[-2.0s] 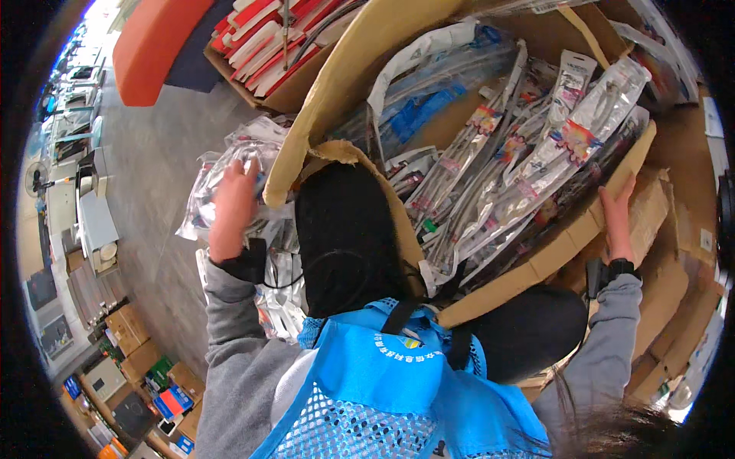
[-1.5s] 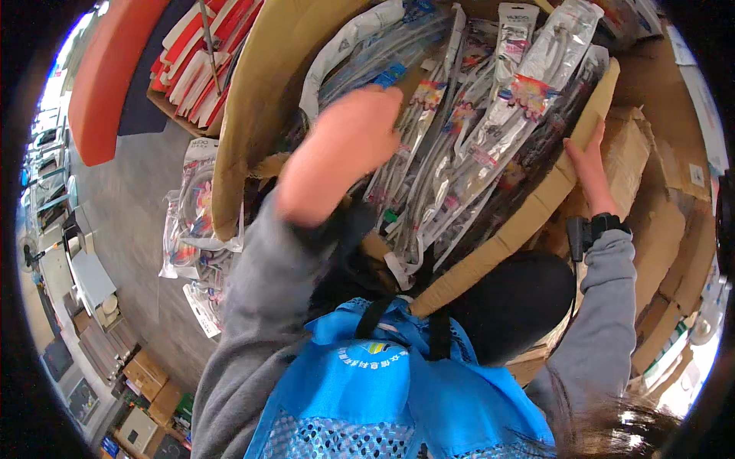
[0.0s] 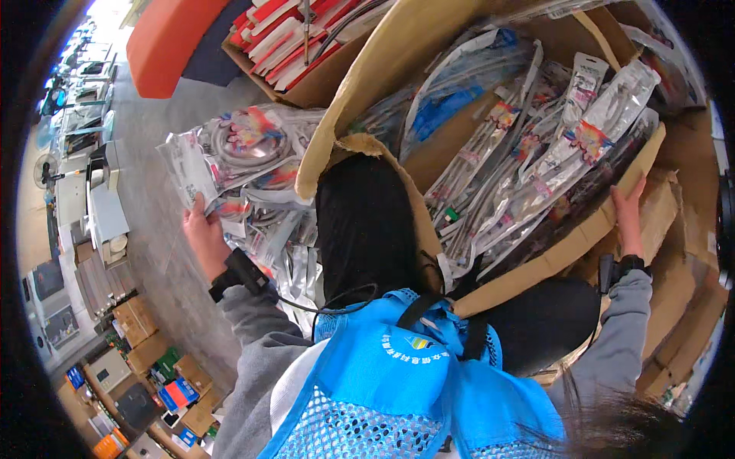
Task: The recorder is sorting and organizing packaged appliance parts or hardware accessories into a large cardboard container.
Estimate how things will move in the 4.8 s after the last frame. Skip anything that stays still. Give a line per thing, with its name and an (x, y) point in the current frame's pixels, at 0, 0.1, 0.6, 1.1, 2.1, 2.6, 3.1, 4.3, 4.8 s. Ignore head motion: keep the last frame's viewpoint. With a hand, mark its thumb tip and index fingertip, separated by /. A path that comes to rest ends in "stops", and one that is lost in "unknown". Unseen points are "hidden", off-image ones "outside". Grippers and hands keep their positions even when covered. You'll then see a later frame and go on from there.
coiled hose packet with clear front: (235, 149) (236, 146) (273, 102) (296, 57) (296, 57) (296, 57) (296, 57) hidden hidden
bunch of long packaged hoses: (546, 172) (546, 172) (546, 172) (546, 172) (569, 175) (572, 181) (563, 192) (584, 216) (580, 214)
stack of white hose packets: hidden hidden hidden hidden (507, 156) (507, 156) (507, 156) (507, 156) (498, 139)
left hand: (201, 199)/(192, 192) (201, 193)/(196, 187) (227, 124)/(225, 122) (214, 58)/(215, 53) (548, 210)/(532, 159) (553, 214)/(541, 160) (552, 214)/(538, 167) (533, 210)/(546, 202) (497, 177)/(503, 179)
right hand: (616, 185)/(641, 173) (616, 185)/(641, 172) (612, 185)/(640, 172) (609, 183)/(641, 170) (612, 187)/(636, 167) (618, 193)/(639, 177) (542, 161)/(538, 149) (555, 220)/(555, 219) (557, 221)/(558, 220)

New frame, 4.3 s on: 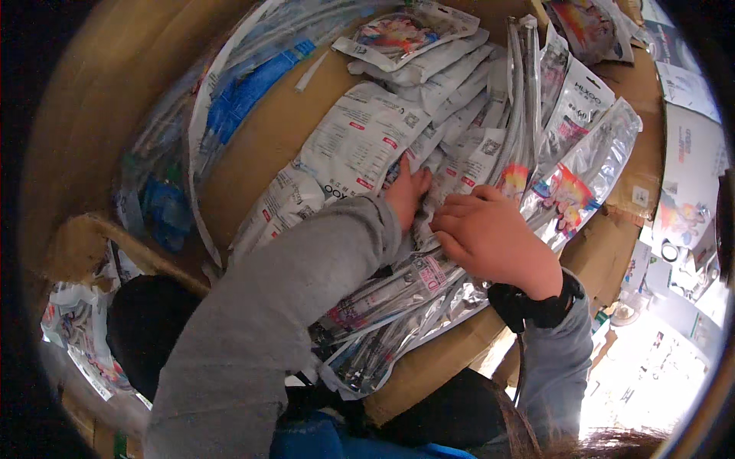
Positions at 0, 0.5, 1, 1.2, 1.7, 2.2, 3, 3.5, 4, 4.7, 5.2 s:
bunch of long packaged hoses: (505, 229) (497, 231) (491, 239) (494, 241) (498, 241) (502, 242) (497, 241) (484, 240) stops
stack of white hose packets: (362, 138) (340, 116) (325, 79) (329, 92) (367, 146) (367, 146) (367, 146) (367, 146) (367, 146) (367, 146) (342, 93)
coiled hose packet with white header: (471, 166) (471, 166) (471, 166) (471, 166) (460, 170) (376, 123) (299, 107) (299, 107) (299, 107) (299, 107) (313, 62)
left hand: (405, 202)/(422, 187) (345, 173)/(354, 172) (342, 129)/(360, 109) (385, 152)/(409, 126) (469, 198)/(439, 152) (376, 93)/(370, 96) (413, 262)/(420, 225) (392, 230)/(406, 218) (408, 232)/(421, 219) (413, 221)/(424, 218) (328, 164)/(327, 160)
right hand: (451, 236)/(448, 230) (456, 240)/(455, 234) (460, 243)/(451, 229) (461, 246)/(453, 232) (466, 244)/(468, 235) (467, 246)/(474, 241) (464, 236)/(464, 225) (443, 236)/(459, 233) (442, 234)/(455, 229) (443, 228)/(455, 226) (447, 229)/(457, 227)

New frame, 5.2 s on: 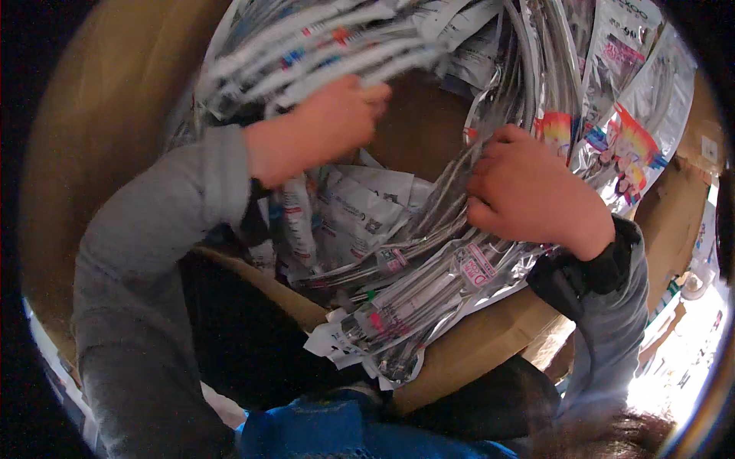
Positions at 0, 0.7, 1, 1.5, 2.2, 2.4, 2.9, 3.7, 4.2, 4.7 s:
bunch of long packaged hoses: (528, 207) (528, 202) (526, 197) (508, 176) (513, 171) (522, 167) (522, 142) (518, 164) (518, 169) (508, 166)
stack of white hose packets: (327, 63) (306, 45) (306, 40) (311, 32) hidden hidden (150, 422) (201, 320) (147, 343) (147, 343)
coiled hose packet with white header: (287, 40) (243, 23) (244, 25) (254, 20) hidden hidden hidden hidden hidden hidden
left hand: (346, 139)/(344, 135) (342, 99)/(341, 31) (348, 97)/(344, 32) (364, 88)/(354, 34) unknown
right hand: (483, 201)/(498, 196) (475, 202)/(496, 197) (470, 204)/(488, 197) (437, 189)/(453, 178) (446, 166)/(466, 152) (449, 161)/(468, 150) (458, 150)/(477, 138) (459, 159)/(475, 150) (446, 165)/(467, 158) (442, 175)/(463, 164)

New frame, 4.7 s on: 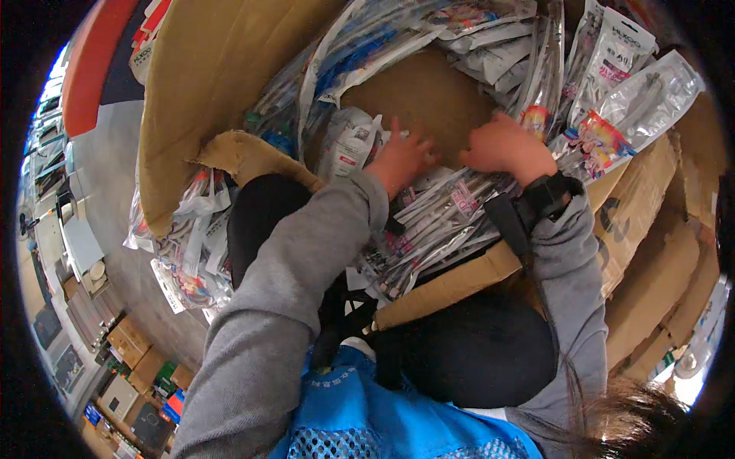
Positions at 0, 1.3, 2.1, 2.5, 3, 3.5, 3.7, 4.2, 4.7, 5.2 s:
large cardboard box: (396, 115) (396, 115) (382, 113) (394, 117) (393, 120) (371, 135) (377, 132) stops
bunch of long packaged hoses: (517, 161) (512, 154) (506, 176) (500, 175) (499, 187) (491, 215) (497, 206) (497, 212) stops
pair of white hose packets: hidden hidden hidden hidden hidden (422, 190) (422, 190) (420, 184) (418, 178) (415, 172)
left hand: (410, 164)/(429, 147) (420, 175)/(445, 166) (327, 172)/(337, 160) (332, 175)/(340, 163) (335, 164)/(342, 157) (323, 186)/(336, 167) (395, 183)/(414, 173) (446, 193)/(451, 184) (446, 205)/(448, 196) (410, 184)/(418, 167)
right hand: (467, 155)/(485, 156) (456, 154)/(469, 150) (425, 201)/(444, 193) (418, 204)/(438, 201) (407, 209)/(430, 207) (415, 251)/(427, 238) (415, 256)/(425, 240) (412, 265)/(421, 247) stops

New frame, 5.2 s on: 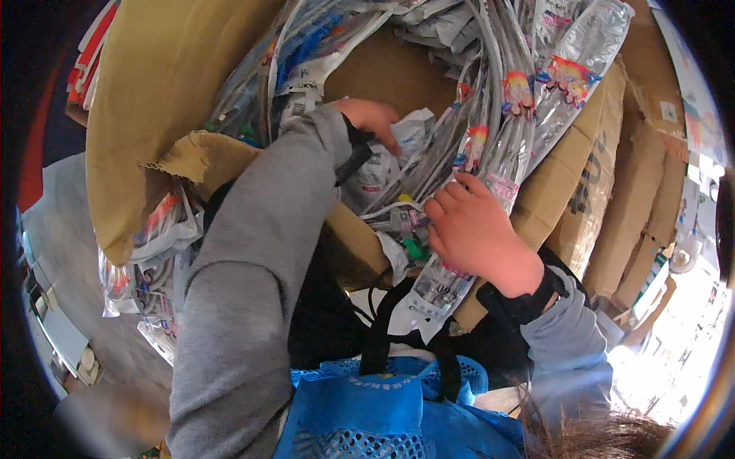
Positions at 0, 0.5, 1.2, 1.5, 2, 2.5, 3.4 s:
bunch of long packaged hoses: (500, 155) (500, 159) (502, 132) stops
pair of white hose packets: (396, 143) (396, 75) (144, 267) (90, 334) (103, 354) hidden (128, 256)
left hand: (398, 155)/(395, 139) (373, 87)/(362, 70) (194, 383)/(170, 353) unknown

